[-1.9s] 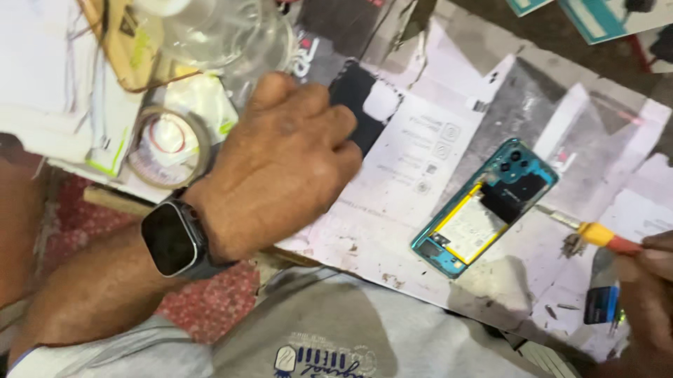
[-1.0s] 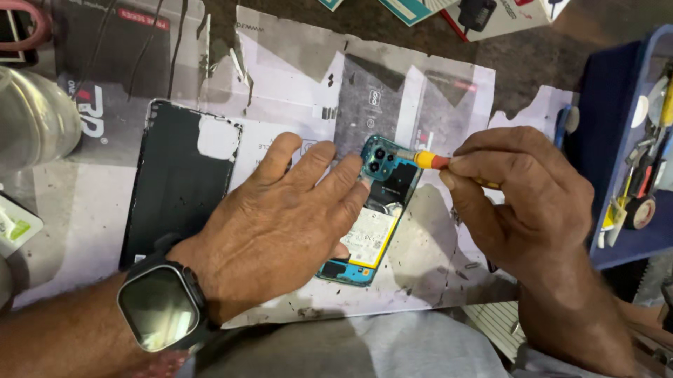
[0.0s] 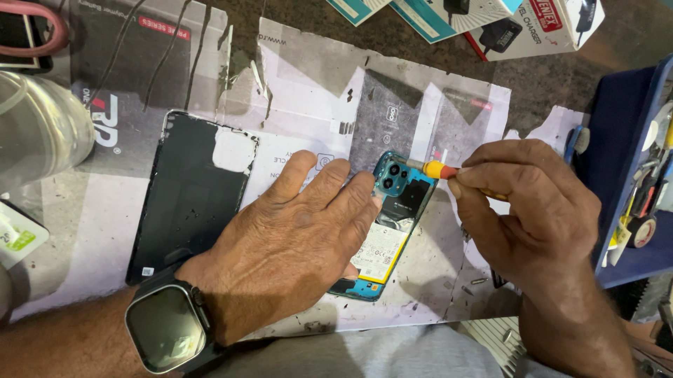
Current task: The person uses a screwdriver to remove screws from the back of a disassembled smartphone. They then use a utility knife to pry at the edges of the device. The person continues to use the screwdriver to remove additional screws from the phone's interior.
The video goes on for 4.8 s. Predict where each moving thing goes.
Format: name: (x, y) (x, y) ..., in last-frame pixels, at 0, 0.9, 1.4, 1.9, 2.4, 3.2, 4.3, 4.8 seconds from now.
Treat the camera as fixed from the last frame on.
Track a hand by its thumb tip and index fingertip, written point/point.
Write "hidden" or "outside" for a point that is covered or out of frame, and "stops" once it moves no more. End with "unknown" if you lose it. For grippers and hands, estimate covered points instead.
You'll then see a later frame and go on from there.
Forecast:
red and yellow screwdriver: (448, 171) (433, 162) (436, 170) (426, 173) (423, 171) (431, 171) (433, 173) (431, 180)
left hand: (356, 277)/(364, 200) (352, 289)/(368, 200) (365, 292)/(384, 183) (355, 301)/(365, 194) (351, 295)/(366, 193) (352, 297)/(371, 189) (355, 302)/(373, 193) (354, 303)/(373, 195)
right hand: (450, 175)/(468, 172) (431, 172)/(451, 122) (412, 171)/(442, 148) (423, 200)/(424, 159) (420, 180)/(422, 151) (430, 202)/(424, 156) (424, 204)/(425, 154) (434, 206)/(432, 174)

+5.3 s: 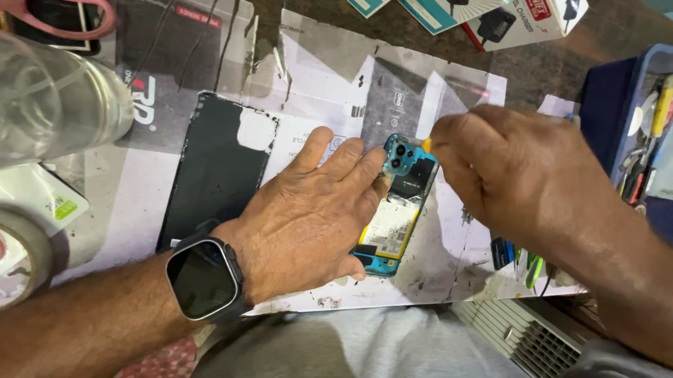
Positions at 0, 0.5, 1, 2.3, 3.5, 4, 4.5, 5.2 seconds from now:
red and yellow screwdriver: (431, 146) (439, 150) (453, 155) (454, 156) (469, 212) (480, 198) (466, 263) (448, 286)
opened teal smartphone: (393, 206) (394, 206) (398, 207) (394, 207) (402, 202) (402, 202) (400, 213) (406, 221)
left hand: (360, 276)/(375, 171) (361, 276)/(377, 170) (364, 275)/(380, 171) (360, 278)/(377, 174) (285, 184)/(288, 182) (214, 207)/(218, 198) (353, 239)/(367, 219) (348, 239)/(357, 215)
right hand: (436, 156)/(443, 137) (449, 169)/(448, 151) (452, 170)/(458, 153) (453, 171)/(460, 155) (458, 222)/(473, 203) (481, 205)/(500, 192) (489, 274)/(534, 249) (458, 299)/(516, 295)

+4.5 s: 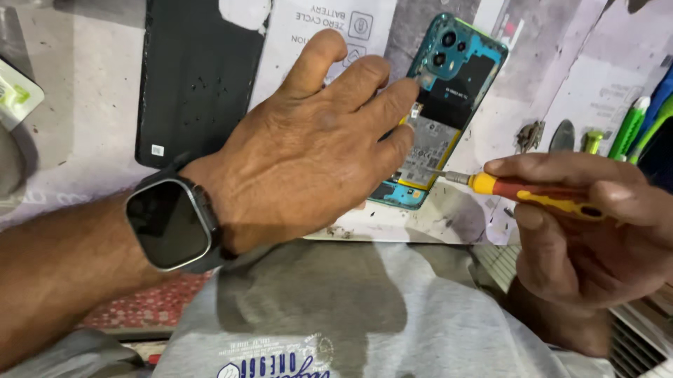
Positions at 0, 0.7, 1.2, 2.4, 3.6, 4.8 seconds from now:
red and yellow screwdriver: (509, 189) (478, 215) (474, 211) (504, 204) (458, 198) (441, 214)
opened teal smartphone: (436, 113) (441, 128) (441, 130) (451, 108) (446, 113) (441, 115)
left hand: (370, 150)/(391, 125) (364, 151)/(379, 122) (364, 184)/(392, 123) (411, 201)/(388, 181) (387, 165)/(397, 142) (375, 156)/(383, 155)
right hand: (534, 204)/(614, 172) (487, 231)/(567, 230) (482, 221)/(563, 223) (527, 212)/(625, 224) (459, 206)/(530, 210) (445, 227)/(479, 221)

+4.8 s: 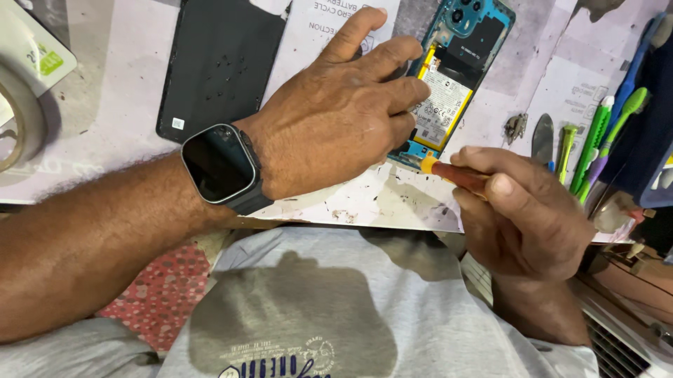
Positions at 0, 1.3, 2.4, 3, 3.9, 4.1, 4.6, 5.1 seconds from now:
red and yellow screwdriver: (452, 173) (442, 169) (434, 171) (422, 165) (445, 170) (434, 172) (430, 170) (408, 164)
opened teal smartphone: (452, 84) (449, 83) (442, 79) (441, 76) (442, 82) (442, 83) (445, 81) (448, 79)
left hand: (386, 128)/(392, 128) (391, 125)/(398, 126) (381, 127)/(387, 133) (384, 130)/(380, 132) (390, 120)/(420, 110) (389, 109)/(445, 78) (390, 108)/(447, 77) (383, 128)/(392, 136)
right hand: (452, 191)/(491, 170) (446, 182)/(457, 156) (439, 182)/(441, 145) (443, 192)/(422, 169) (452, 181)/(460, 162) (442, 189)/(449, 165) (431, 191)/(443, 160) (440, 193)/(407, 140)

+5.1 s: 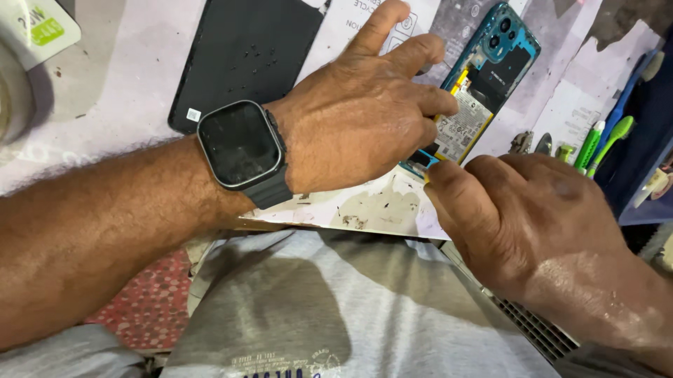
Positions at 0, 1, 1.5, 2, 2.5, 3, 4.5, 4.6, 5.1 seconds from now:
red and yellow screwdriver: (429, 176) (427, 173) (435, 166) (441, 175) (443, 179) (441, 181) (439, 171) (470, 188) (464, 221)
opened teal smartphone: (473, 94) (470, 97) (473, 99) (475, 100) (479, 100) (481, 101) (479, 100) (475, 103) (483, 105)
left hand: (403, 138)/(409, 146) (407, 137)/(410, 145) (409, 136)/(418, 142) (411, 136)/(420, 144) (412, 140)/(422, 148) (418, 139)/(424, 147) (411, 138)/(421, 142) (412, 138)/(435, 138) (407, 146)/(414, 136)
right hand: (457, 207)/(433, 153) (464, 218)/(442, 180) (469, 219)/(440, 161) (461, 204)/(454, 170) (456, 211)/(458, 166) (450, 224)/(456, 174) (454, 205)/(453, 177) (469, 212)/(484, 190) (453, 213)/(465, 208)

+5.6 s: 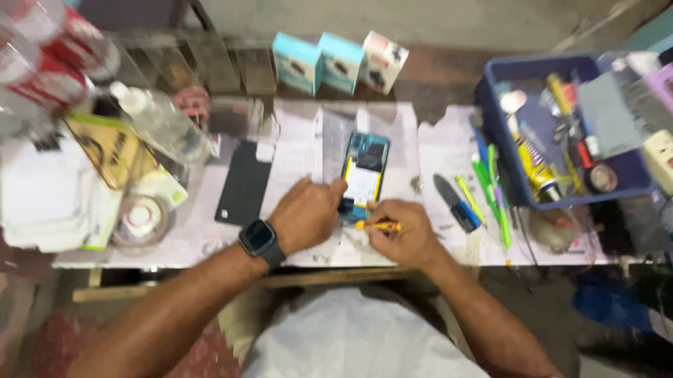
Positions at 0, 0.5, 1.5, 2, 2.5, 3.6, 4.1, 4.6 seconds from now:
red and yellow screwdriver: (376, 226) (380, 234) (409, 240) (412, 240) (409, 237) (376, 235) (376, 237) hidden
opened teal smartphone: (364, 176) (370, 186) (360, 203) stops
left hand: (329, 207)/(336, 197) (344, 210)/(347, 196) (339, 248)/(346, 223) (340, 246)/(348, 222) (338, 248)/(346, 224) stops
right hand: (370, 229)/(373, 226) (369, 232)/(371, 223) (411, 249)/(434, 224) (414, 247)/(436, 226) (407, 243)/(430, 225) (391, 251)/(385, 232) (397, 251)/(387, 233) (409, 251)/(381, 240)

